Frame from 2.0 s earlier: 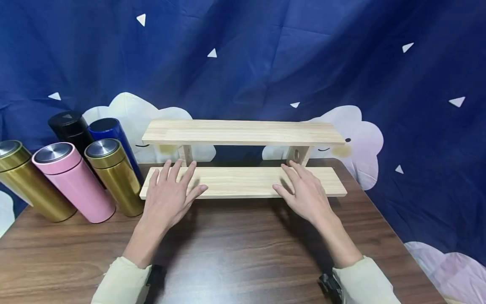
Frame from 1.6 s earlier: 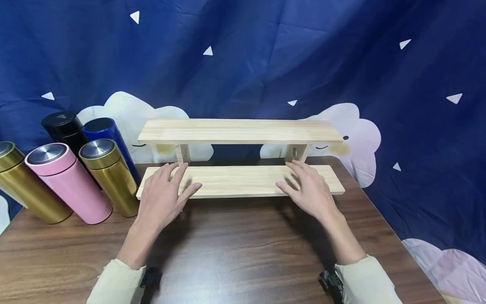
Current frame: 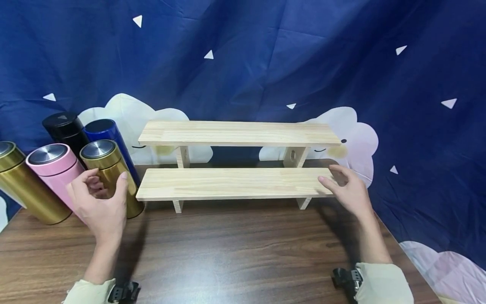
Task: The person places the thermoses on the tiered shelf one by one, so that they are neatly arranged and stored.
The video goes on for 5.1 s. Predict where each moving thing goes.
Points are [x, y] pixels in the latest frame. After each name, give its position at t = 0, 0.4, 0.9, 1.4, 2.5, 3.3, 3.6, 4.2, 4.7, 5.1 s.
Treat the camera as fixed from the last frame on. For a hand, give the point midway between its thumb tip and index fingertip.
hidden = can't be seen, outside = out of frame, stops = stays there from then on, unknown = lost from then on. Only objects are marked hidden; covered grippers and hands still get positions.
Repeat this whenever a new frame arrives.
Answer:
gold thermos: [114, 179] [114, 179] [114, 179] [114, 179] [118, 177] [128, 166] [135, 160] [157, 153] [176, 145] [189, 141]
left hand: [118, 172] [112, 167] [112, 166] [113, 165] [119, 160] [139, 145] [148, 140] [177, 135] [199, 130] [213, 128]
right hand: [332, 172] [342, 174] [343, 179] [340, 183] stops

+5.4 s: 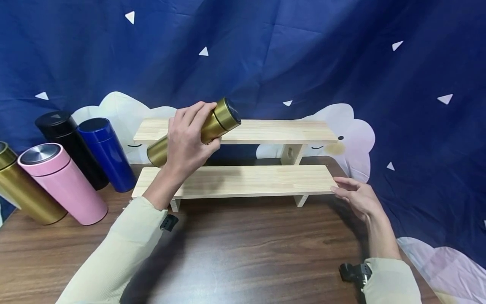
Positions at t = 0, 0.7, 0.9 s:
gold thermos: [194, 133] [227, 112] [238, 109]
left hand: [222, 121] [257, 103] [266, 100]

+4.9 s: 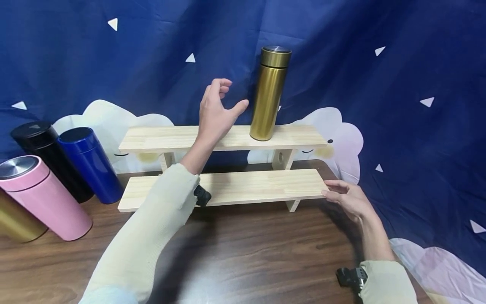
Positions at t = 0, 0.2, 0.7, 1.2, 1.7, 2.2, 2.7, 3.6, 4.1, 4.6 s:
left hand: [245, 93] [227, 99] [190, 119] [152, 139] [106, 157] [57, 171] [38, 182] unknown

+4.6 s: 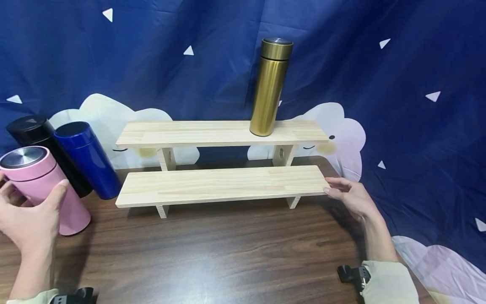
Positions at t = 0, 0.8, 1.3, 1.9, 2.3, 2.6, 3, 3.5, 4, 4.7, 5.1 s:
pink thermos: [47, 192] [78, 173] [99, 167] [123, 155] [143, 145] [161, 135] [177, 124] [191, 116] [206, 99] [227, 83] hidden
left hand: [45, 178] [84, 155] [109, 150] [139, 140] [160, 129] [182, 122] [200, 111] [215, 103] [229, 85] [241, 66] unknown

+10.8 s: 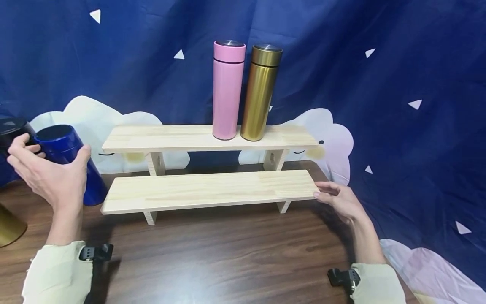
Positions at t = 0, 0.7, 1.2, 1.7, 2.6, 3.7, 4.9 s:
blue thermos: [72, 165] [72, 165] [71, 165] [72, 165] [81, 151] [90, 133] [118, 109]
left hand: [62, 136] [66, 144] [68, 148] [69, 149] [83, 133] [101, 116] [139, 93]

